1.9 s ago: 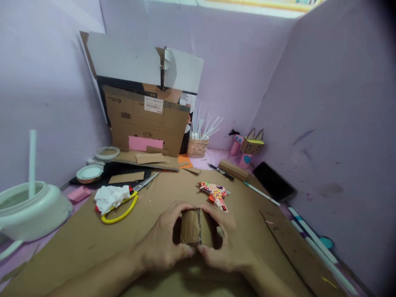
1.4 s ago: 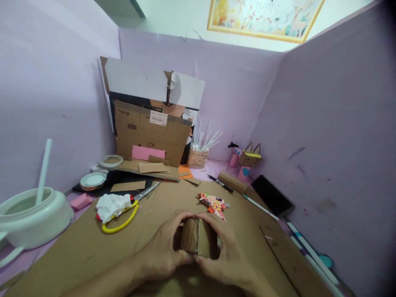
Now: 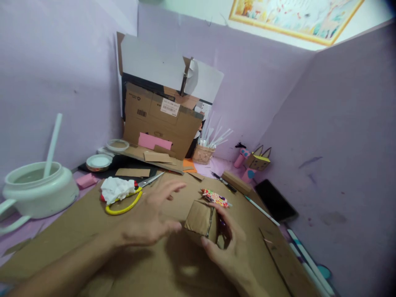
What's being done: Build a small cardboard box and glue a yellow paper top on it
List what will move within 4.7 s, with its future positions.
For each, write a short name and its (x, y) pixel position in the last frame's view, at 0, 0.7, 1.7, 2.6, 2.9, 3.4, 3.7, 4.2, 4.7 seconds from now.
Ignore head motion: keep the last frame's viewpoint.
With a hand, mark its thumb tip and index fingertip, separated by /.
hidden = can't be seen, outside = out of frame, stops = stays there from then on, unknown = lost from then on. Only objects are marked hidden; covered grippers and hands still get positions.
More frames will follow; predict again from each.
small cardboard box: (202, 222) (191, 233) (198, 216) (195, 226) (193, 220) (194, 220) (185, 204) (181, 199) (195, 225)
left hand: (180, 222)/(185, 185) (194, 261)/(194, 219) (188, 230)/(192, 201) (193, 251)/(198, 210) (191, 244)/(191, 206) (188, 239)/(190, 204) (181, 221)/(181, 191) (177, 212)/(177, 185) (173, 236)/(196, 206)
right hand: (203, 236)/(209, 207) (200, 252)/(197, 215) (198, 239)/(210, 200) (198, 247)/(199, 235) (197, 246)/(197, 229) (209, 231)/(206, 239) (252, 214)/(248, 224) (282, 209)/(272, 228) (205, 218)/(201, 216)

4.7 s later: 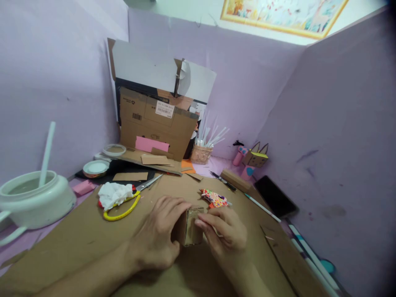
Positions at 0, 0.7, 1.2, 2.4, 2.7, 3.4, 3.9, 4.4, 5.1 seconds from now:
small cardboard box: (192, 227) (191, 235) (194, 229) (191, 234) (185, 207) (176, 199) (174, 195) (167, 189) (164, 185)
left hand: (171, 238)/(193, 207) (173, 246)/(199, 216) (172, 239)/(195, 210) (174, 245)/(198, 218) (173, 222)/(180, 193) (179, 212)/(172, 184) (178, 208)/(168, 181) (172, 200)/(162, 178) (169, 197)/(158, 174)
right hand: (202, 219)/(198, 217) (202, 222)/(197, 223) (231, 205)/(227, 212) (203, 222)/(198, 225) (235, 209)/(230, 222) (210, 217)/(215, 206) (223, 208)/(225, 206) (227, 210)/(215, 216) (170, 235)/(180, 211)

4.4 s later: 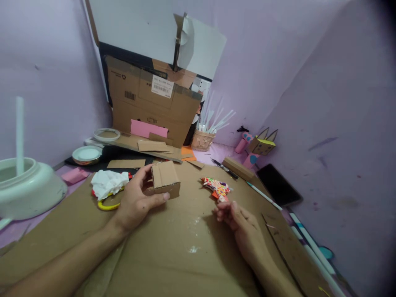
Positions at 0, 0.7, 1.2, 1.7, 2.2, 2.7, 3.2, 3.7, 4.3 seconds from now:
small cardboard box: (165, 180) (161, 175) (160, 176) (173, 190) (188, 208) (188, 208) (188, 212) (185, 216) (186, 219)
left hand: (171, 191)/(160, 166) (167, 188)/(155, 163) (165, 188)/(153, 163) (175, 208)/(170, 175) (188, 232)/(186, 189) (188, 231)/(186, 191) (182, 234)/(187, 194) (185, 238)/(190, 198) (183, 241)/(189, 201)
right hand: (231, 202)/(217, 206) (169, 225)/(179, 201) (188, 253)/(195, 218) (197, 205)/(204, 168) (186, 234)/(191, 188) (187, 231)/(193, 187) (190, 234)/(192, 193) (191, 238)/(189, 194) (190, 241)/(188, 200)

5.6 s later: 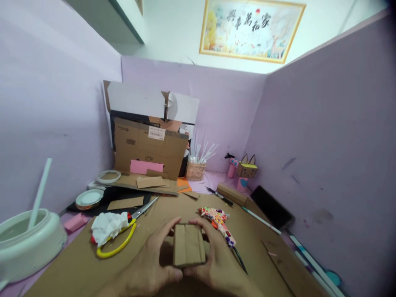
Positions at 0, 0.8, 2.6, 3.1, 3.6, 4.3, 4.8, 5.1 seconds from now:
small cardboard box: (189, 245) (188, 243) (187, 256) (180, 250) (173, 241) (167, 230) stops
colorful patterned hot glue gun: (217, 217) (217, 217) (217, 217) (217, 217) (216, 219) (205, 213) (199, 223) (199, 225)
left hand: (183, 275)/(182, 220) (176, 255)/(182, 219) (185, 249)/(184, 227) (181, 240)/(180, 231) (173, 231)/(172, 228) (166, 221)/(164, 216) (165, 220)/(159, 219) (167, 222)/(160, 221)
right hand: (185, 275)/(187, 224) (190, 261)/(192, 214) (186, 255)/(189, 222) (190, 242)/(194, 214) (216, 232)/(225, 236) (203, 236)/(200, 232) (197, 244)/(192, 235) (195, 244)/(191, 237)

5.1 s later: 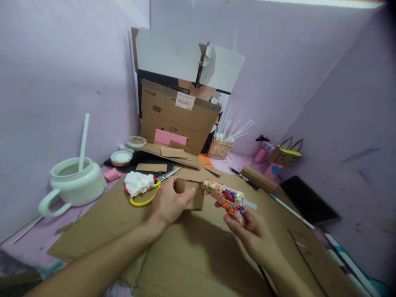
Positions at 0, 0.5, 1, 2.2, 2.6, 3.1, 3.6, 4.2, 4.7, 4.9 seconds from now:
small cardboard box: (190, 195) (190, 194) (190, 195) (191, 197) (194, 198) (194, 200) (194, 199) (192, 196) (204, 202) (206, 203)
colorful patterned hot glue gun: (227, 198) (226, 200) (225, 200) (224, 202) (224, 204) (224, 206) (225, 207) (228, 204) (241, 188) (241, 192)
left hand: (192, 188)/(184, 186) (193, 188)/(183, 186) (193, 189)/(183, 187) (194, 191)/(184, 189) (196, 192)/(187, 192) (196, 196)/(189, 194) (192, 200)/(191, 189) (193, 198)/(189, 187) (203, 214)/(200, 191) (203, 217)/(200, 190)
right hand: (223, 214)/(216, 207) (222, 214)/(216, 208) (223, 216)/(220, 214) (222, 218)/(220, 217) (221, 219)/(218, 218) (222, 220)/(219, 218) (222, 220)/(218, 217) (225, 223)/(221, 221) (240, 196)/(241, 196) (244, 198)/(248, 199)

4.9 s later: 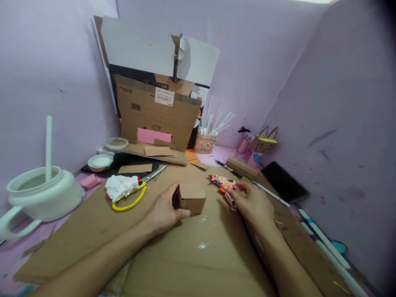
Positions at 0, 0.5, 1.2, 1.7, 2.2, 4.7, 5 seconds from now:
small cardboard box: (192, 199) (192, 199) (192, 199) (198, 200) (200, 194) (197, 208) (195, 208)
left hand: (189, 212)/(186, 186) (185, 206)/(185, 182) (183, 207)/(189, 183) (190, 210)/(192, 180) (187, 205)/(191, 174) (165, 200)/(175, 196) (165, 200)/(171, 200)
right hand: (227, 188)/(231, 189) (202, 206)/(196, 195) (195, 207)/(193, 194) (205, 196)/(201, 180) (203, 205)/(200, 184) (200, 217)/(192, 195) (197, 223)/(193, 193)

